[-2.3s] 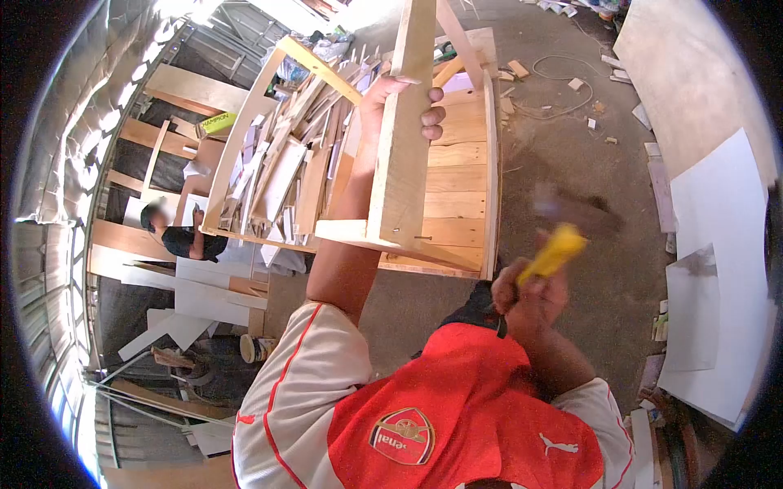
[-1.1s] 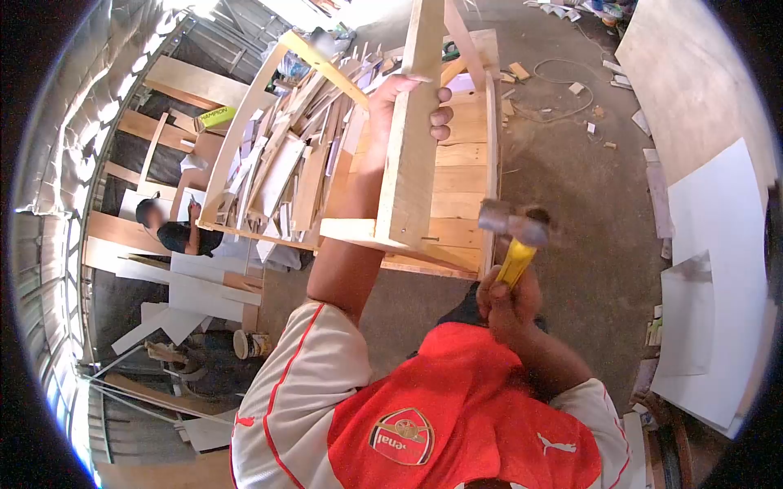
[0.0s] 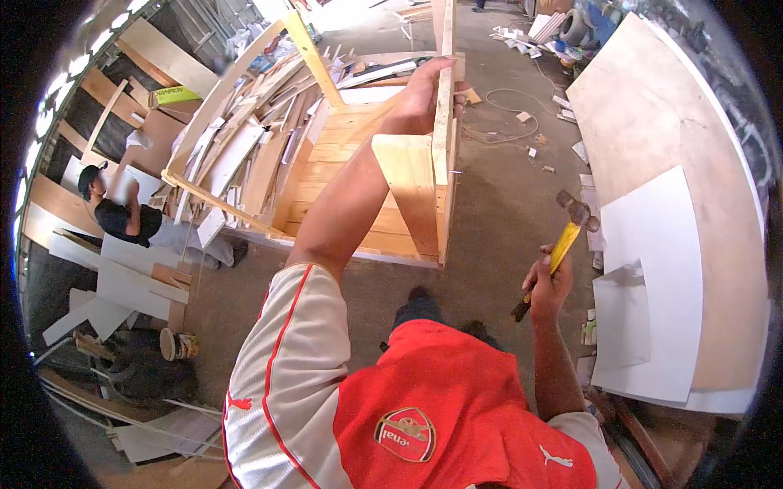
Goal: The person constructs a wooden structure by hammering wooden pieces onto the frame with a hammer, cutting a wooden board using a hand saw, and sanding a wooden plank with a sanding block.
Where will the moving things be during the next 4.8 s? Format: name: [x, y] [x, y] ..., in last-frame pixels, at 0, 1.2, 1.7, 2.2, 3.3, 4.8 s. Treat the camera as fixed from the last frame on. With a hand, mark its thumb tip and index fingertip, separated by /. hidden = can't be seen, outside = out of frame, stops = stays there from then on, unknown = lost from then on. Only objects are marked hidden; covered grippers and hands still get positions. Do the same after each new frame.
yellow-handled hammer: [564, 244] [532, 320] [515, 301] [513, 230] [543, 156] [473, 17]
long wooden plank: [444, 86] [452, 71] [452, 71] [452, 71] [452, 71] [458, 17]
left hand: [450, 60]/[460, 69] [438, 70]/[463, 91] [403, 83]/[457, 108] [362, 90]/[452, 105] [477, 221]/[482, 232] outside
right hand: [547, 254]/[543, 248] [515, 326]/[515, 316] [497, 306]/[498, 299] [497, 241]/[498, 227] [536, 168]/[532, 159] [463, 23]/[461, 17]

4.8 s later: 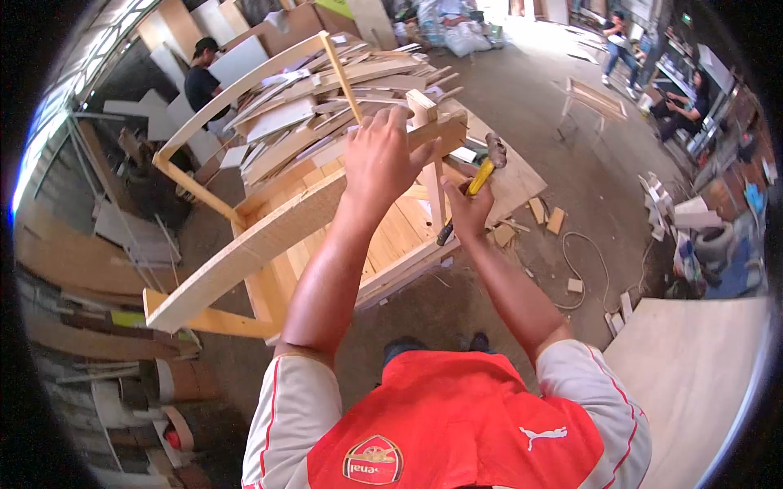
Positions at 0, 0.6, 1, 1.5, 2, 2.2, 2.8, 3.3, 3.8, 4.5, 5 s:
yellow-handled hammer: [481, 177] [462, 159] stops
long wooden plank: [300, 214] [275, 229] [279, 222] [292, 225] [265, 237] [265, 236] [267, 231] [294, 215] [299, 210] stops
left hand: [428, 145]/[406, 120] [416, 149]/[403, 144] [410, 142]/[390, 136] [401, 154]/[389, 141] [389, 154]/[379, 143] [397, 153]/[384, 143] [401, 157]/[387, 147] [410, 138]/[396, 131] [408, 137]/[392, 124] stops
right hand: [446, 181]/[460, 168] [429, 163]/[440, 153] [430, 165]/[437, 159] stops

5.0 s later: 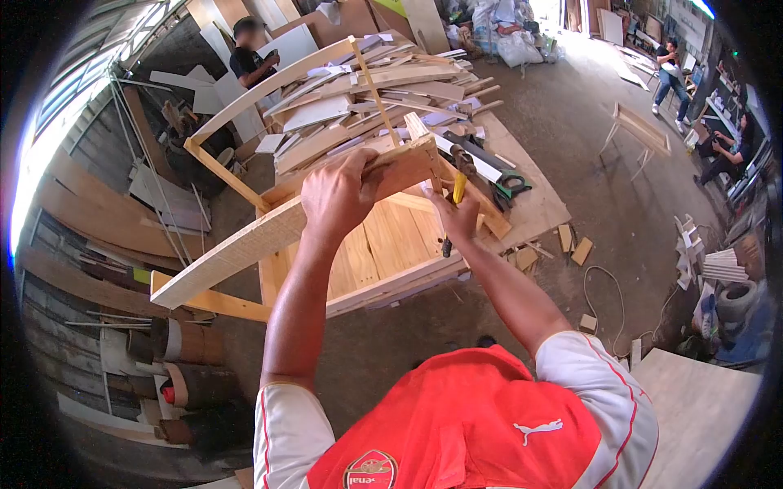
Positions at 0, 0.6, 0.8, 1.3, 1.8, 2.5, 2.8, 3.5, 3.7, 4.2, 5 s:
right hand: [428, 192]/[438, 187] [426, 191]/[436, 186] [427, 191]/[437, 185] [434, 181]/[437, 166] [422, 182]/[437, 162] [425, 178]/[433, 165] stops

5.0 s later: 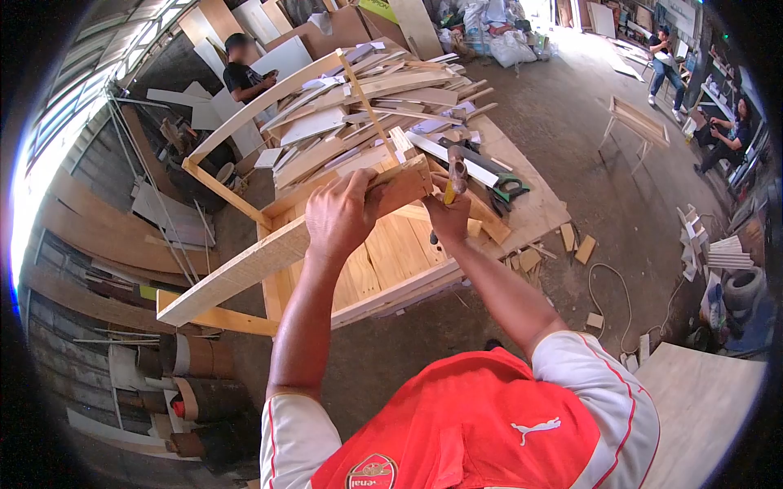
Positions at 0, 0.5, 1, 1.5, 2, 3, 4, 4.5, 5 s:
yellow-handled hammer: [451, 189] [451, 189] [450, 191] [453, 189] [469, 181] [444, 155] [450, 154] [425, 141] [403, 132]
long wooden plank: [284, 246] [280, 245] [278, 244] [276, 246] [276, 245] [286, 236] [316, 192] [401, 157] [384, 183]
left hand: [383, 188]/[371, 177] [377, 186]/[364, 175] [377, 184]/[364, 172] [374, 185]/[364, 170] [374, 186]/[365, 172] [380, 187]/[366, 162] [420, 178]/[417, 135] [420, 173]/[400, 123] [404, 189]/[381, 176]
right hand: [421, 190]/[425, 174] [419, 188]/[424, 173] [417, 190]/[422, 176] [416, 190]/[423, 176] [439, 187]/[438, 169] [415, 186]/[411, 145] [435, 191]/[422, 142] [424, 159]/[398, 153] [406, 147]/[383, 152]

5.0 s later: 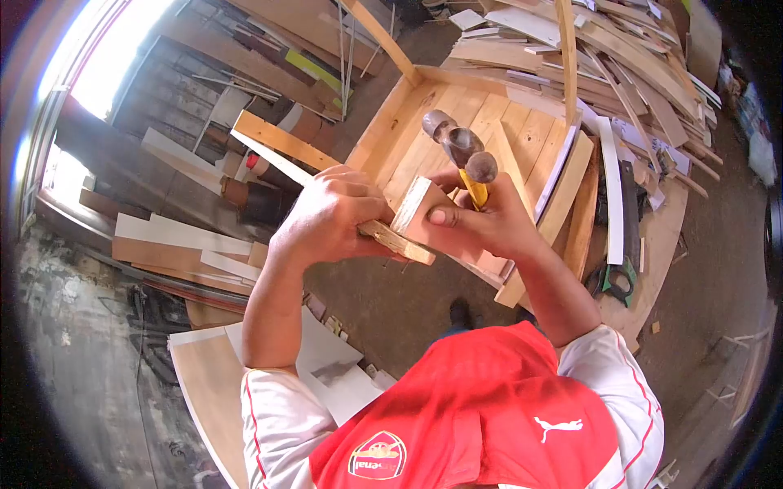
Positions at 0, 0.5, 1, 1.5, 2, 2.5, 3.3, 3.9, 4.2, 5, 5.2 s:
yellow-handled hammer: [472, 181] [476, 185] [472, 181] [477, 187] [567, 222] [560, 246] [525, 255] [456, 217] [459, 213] [463, 216] [467, 208]
long wooden plank: [373, 231] [380, 235] [378, 240] [285, 193] [280, 209] stops
right hand: [430, 219]/[425, 185] [436, 219]/[432, 195] [435, 218]/[432, 192] [432, 213]/[441, 187] [555, 240]/[568, 233] [550, 262]/[566, 257] [508, 249]/[510, 242] [429, 216]/[442, 199] [435, 208]/[443, 205] [436, 211]/[445, 207] [439, 206]/[449, 199]

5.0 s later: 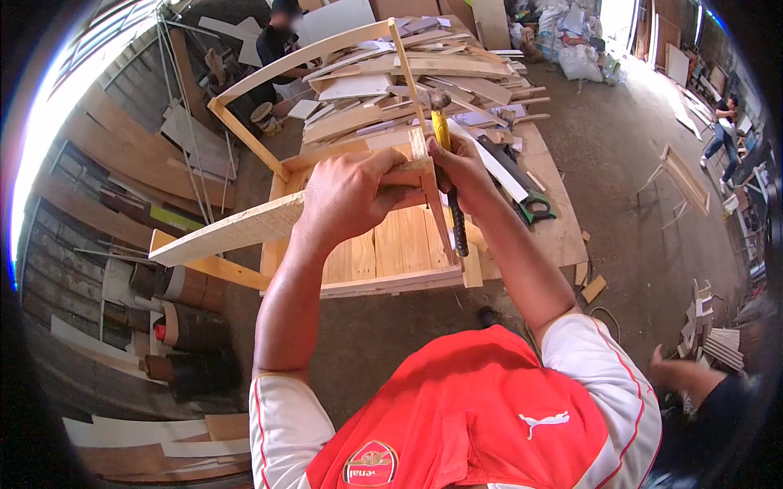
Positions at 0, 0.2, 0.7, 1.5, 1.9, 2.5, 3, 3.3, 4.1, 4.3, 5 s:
yellow-handled hammer: [442, 137] [440, 135] [440, 135] [446, 147] [450, 178] [447, 176] [454, 171] [448, 191] [450, 232] [450, 231] [449, 210]
long wooden plank: [281, 216] [283, 215] [284, 215] [266, 222] [257, 228] [251, 231] [253, 227] [258, 227] [250, 223] [247, 227] [263, 223]
left hand: [402, 195]/[396, 167] [404, 197]/[400, 167] [406, 194]/[398, 164] [419, 193]/[432, 137] [414, 199]/[430, 144] [417, 195]/[425, 130] [421, 187]/[427, 129] [424, 200]/[401, 138] [397, 202]/[381, 182] [400, 204]/[374, 175] [421, 200]/[419, 128]
right hand: [427, 139]/[423, 148] [424, 140]/[421, 146] [424, 139]/[419, 146] [432, 142]/[424, 144] [431, 189]/[431, 160] [424, 191]/[426, 163] [430, 191]/[428, 161] [435, 186]/[437, 164] [451, 178]/[446, 170] [452, 177]/[447, 170] [437, 186]/[435, 176]

